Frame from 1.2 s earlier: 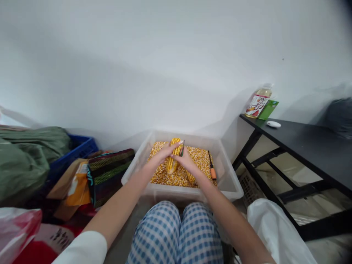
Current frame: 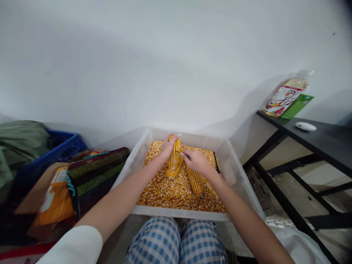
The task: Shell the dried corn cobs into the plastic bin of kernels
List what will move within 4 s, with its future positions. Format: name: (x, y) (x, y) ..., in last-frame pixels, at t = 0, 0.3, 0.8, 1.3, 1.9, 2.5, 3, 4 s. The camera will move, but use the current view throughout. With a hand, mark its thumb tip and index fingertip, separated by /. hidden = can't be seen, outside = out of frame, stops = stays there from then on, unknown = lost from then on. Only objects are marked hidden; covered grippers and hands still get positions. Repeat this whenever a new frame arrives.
dried yellow corn cob: (175, 155) (175, 154) (176, 156) (178, 157) (181, 160) (175, 155) (177, 155) (181, 159)
small dark metal shelling tool: (186, 155) (186, 155) (184, 156) (188, 154) (193, 151) (186, 156) (188, 157) hidden
left hand: (179, 137)/(178, 138) (178, 136)/(178, 138) (183, 138)/(181, 138) (187, 140)/(184, 141) (194, 150)/(193, 148) (180, 137)/(179, 139) (183, 139)/(182, 139) (194, 147)/(193, 147)
right hand: (184, 155)/(185, 159) (184, 155)/(184, 158) (186, 161)/(185, 162) (189, 160)/(189, 161) (194, 161)/(195, 166) (185, 157)/(186, 162) (185, 160)/(187, 165) (192, 162)/(196, 167)

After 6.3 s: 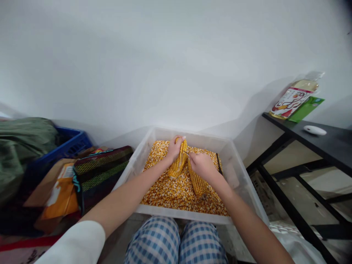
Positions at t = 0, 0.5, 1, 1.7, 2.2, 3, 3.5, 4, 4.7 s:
small dark metal shelling tool: (190, 155) (191, 155) (192, 154) (192, 153) (192, 152) (191, 155) (199, 160) (198, 153) (197, 153)
left hand: (183, 138)/(184, 141) (191, 142)/(190, 143) (189, 142)/(189, 143) (193, 148)/(192, 146) (183, 136)/(183, 142) (188, 140)/(188, 144) (197, 151)/(197, 151) (186, 139)/(185, 144) (187, 139)/(187, 144)
right hand: (191, 158)/(191, 160) (194, 163)/(193, 162) (193, 157)/(195, 162) (191, 164)/(193, 168) (190, 153)/(190, 158) (193, 158)/(193, 161) (197, 163)/(203, 170) (193, 153)/(193, 159) (193, 153)/(193, 159)

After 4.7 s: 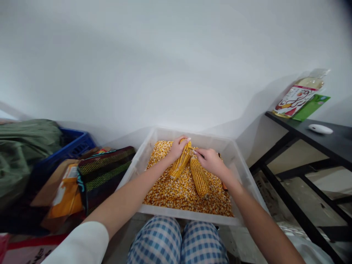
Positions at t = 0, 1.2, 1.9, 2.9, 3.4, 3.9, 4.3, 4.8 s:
left hand: (189, 139)/(189, 144) (190, 145)/(190, 144) (188, 140)/(188, 145) (192, 150)/(192, 150) (192, 145)/(191, 150) (191, 145)/(191, 151) (194, 150)/(192, 155) (191, 146)/(189, 151)
right hand: (195, 153)/(195, 159) (194, 155)/(197, 161) (195, 150)/(194, 156) (195, 158)/(196, 164) (199, 154)/(198, 159) (196, 157)/(198, 164) stops

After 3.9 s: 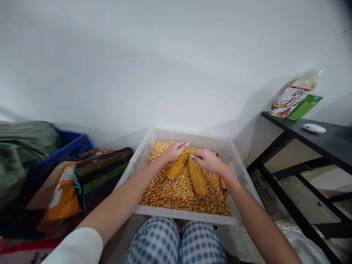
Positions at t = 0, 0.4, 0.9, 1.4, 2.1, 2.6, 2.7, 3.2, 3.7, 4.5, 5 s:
dried yellow corn cob: (176, 158) (177, 159) (175, 157) (175, 156) (176, 158) (179, 161) (180, 156) (176, 156) (179, 157) (184, 161) (189, 140)
left hand: (188, 145)/(189, 151) (192, 151)/(189, 156) (188, 146)/(187, 152) (186, 144)/(186, 149) (190, 155)/(187, 157) (191, 160)/(189, 158) (191, 151)/(190, 151) (181, 138)/(183, 144) (183, 137)/(184, 143) (199, 150)/(195, 155) (200, 127)/(199, 132)
right hand: (193, 157)/(195, 164) (195, 161)/(196, 166) (194, 159)/(195, 165) (195, 154)/(196, 160) (194, 162)/(198, 168) (196, 171)/(195, 175) (195, 175)/(194, 177) (193, 153)/(193, 159) (191, 155)/(191, 162) (202, 161)/(207, 166) (191, 167)/(192, 171)

